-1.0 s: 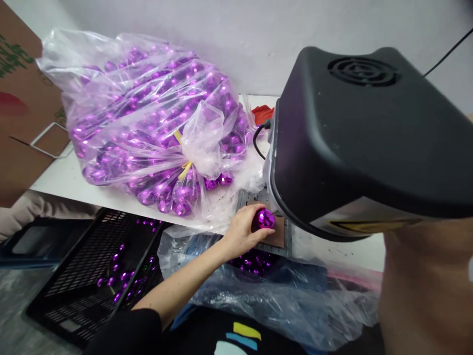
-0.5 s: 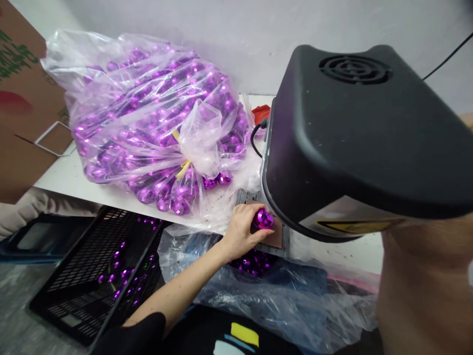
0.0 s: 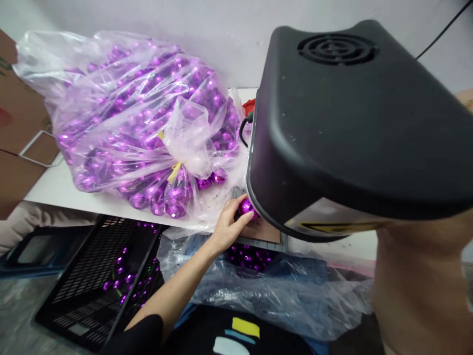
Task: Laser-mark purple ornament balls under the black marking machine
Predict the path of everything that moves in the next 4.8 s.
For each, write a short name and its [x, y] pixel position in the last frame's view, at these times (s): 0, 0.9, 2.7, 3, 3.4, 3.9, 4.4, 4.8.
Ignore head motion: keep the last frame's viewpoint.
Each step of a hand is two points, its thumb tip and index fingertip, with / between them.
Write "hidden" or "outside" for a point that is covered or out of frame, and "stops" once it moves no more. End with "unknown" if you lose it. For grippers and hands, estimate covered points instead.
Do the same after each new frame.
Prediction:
red machine lever handle: hidden hidden [329, 256] hidden hidden hidden [452, 143] [455, 140]
purple ornament ball: [246, 207] [260, 213] [262, 215] [260, 216] [248, 262] hidden hidden hidden
purple ornament ball: [219, 176] [219, 176] [219, 176] [219, 176] [219, 176] [219, 176] [225, 201] [236, 218]
left hand: [253, 212]/[250, 195] [272, 223]/[264, 204] [271, 224]/[267, 208] [270, 226]/[263, 208] [249, 275]/[252, 244] [223, 204]/[229, 195] [227, 208]/[229, 188] [230, 210]/[240, 205]
right hand: [461, 111]/[386, 141] [395, 119]/[380, 140] [311, 240]/[313, 246] [427, 151]/[398, 153] unknown

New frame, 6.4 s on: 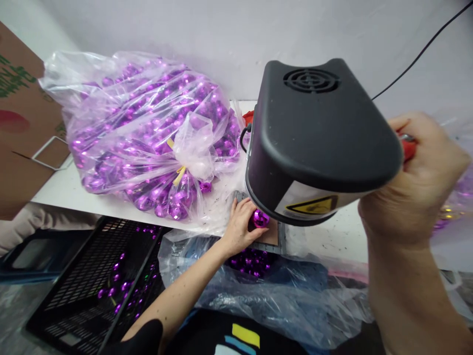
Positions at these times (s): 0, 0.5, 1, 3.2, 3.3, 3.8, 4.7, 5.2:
red machine lever handle: [407, 148] [416, 198] [351, 267] [412, 150] [411, 149] [413, 149] [416, 143] [414, 141]
purple ornament ball: hidden hidden hidden hidden hidden [219, 191] [257, 214] [259, 217]
left hand: [268, 228]/[266, 211] [267, 229]/[267, 214] [269, 229]/[267, 210] [212, 185]/[216, 186] [217, 190]/[221, 190] [227, 195]/[226, 185] [264, 224]/[260, 208] [265, 226]/[266, 212]
right hand: [357, 129]/[352, 147] [373, 184]/[355, 185] [324, 249]/[321, 244] [361, 135]/[359, 144] [364, 132]/[362, 142] [365, 127]/[362, 143] [370, 122]/[364, 143] [372, 122]/[362, 142]

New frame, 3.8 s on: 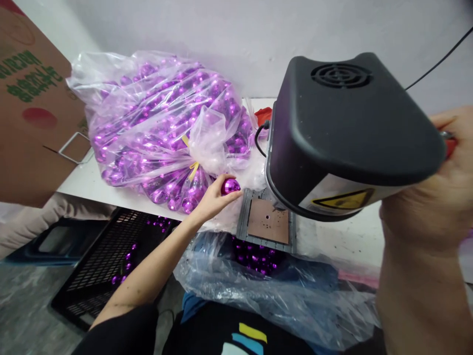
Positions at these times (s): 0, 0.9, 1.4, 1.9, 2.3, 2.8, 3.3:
red machine lever handle: [449, 146] [453, 140] [451, 137] [458, 139] [453, 139] [420, 236] [366, 265]
purple ornament ball: [231, 187] [268, 212] [270, 215] [271, 216] [271, 215] [271, 217] [268, 219]
left hand: [239, 192]/[237, 182] [275, 222]/[270, 206] [275, 224]/[277, 210] [279, 225]/[276, 214] [279, 223]/[278, 214] [280, 223]/[278, 213] [280, 223]/[278, 210]
right hand: [395, 123]/[389, 140] [403, 117]/[391, 140] [405, 117]/[389, 139] [403, 117]/[382, 139] [394, 121]/[384, 140] [366, 210]/[373, 208] [340, 240]/[339, 242]

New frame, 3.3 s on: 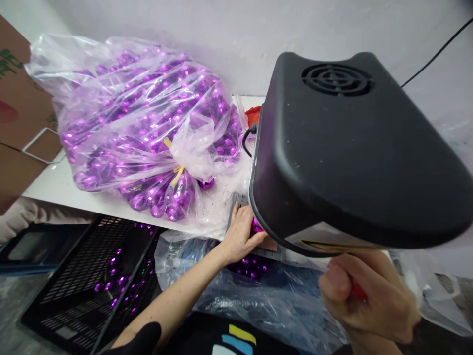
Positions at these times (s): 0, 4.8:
left hand: [269, 231]/[267, 216] [100, 236]/[112, 225]

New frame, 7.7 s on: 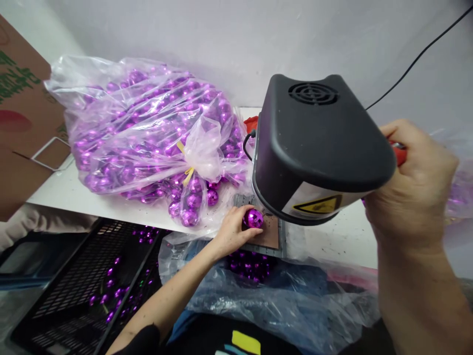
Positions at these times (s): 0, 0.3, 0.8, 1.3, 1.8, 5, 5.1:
red machine lever handle: [399, 155] [399, 153] [397, 154] [404, 216] [357, 262] hidden [400, 156]
left hand: [261, 229]/[256, 210] [264, 229]/[263, 213] [270, 229]/[268, 216] [270, 231]/[267, 212] [268, 231]/[267, 213] [219, 215]/[230, 210] [233, 224]/[235, 212]
right hand: [353, 136]/[350, 152] [353, 135]/[351, 151] [359, 136]/[349, 156] [361, 198]/[354, 201] [331, 244]/[326, 240] unknown

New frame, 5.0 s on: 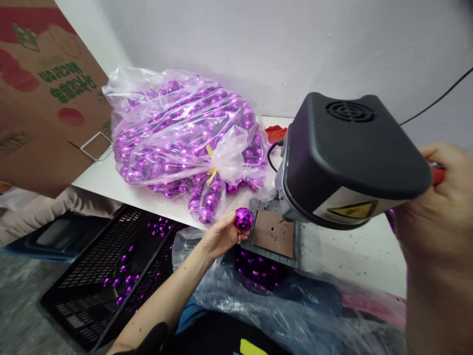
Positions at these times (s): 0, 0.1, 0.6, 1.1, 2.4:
purple ornament ball: [244, 220] [247, 223] [253, 225] [259, 221] [276, 227]
left hand: [239, 215]/[248, 212] [251, 225]/[252, 214] [251, 222]/[255, 217] [265, 225]/[261, 210] [286, 235]/[283, 223]

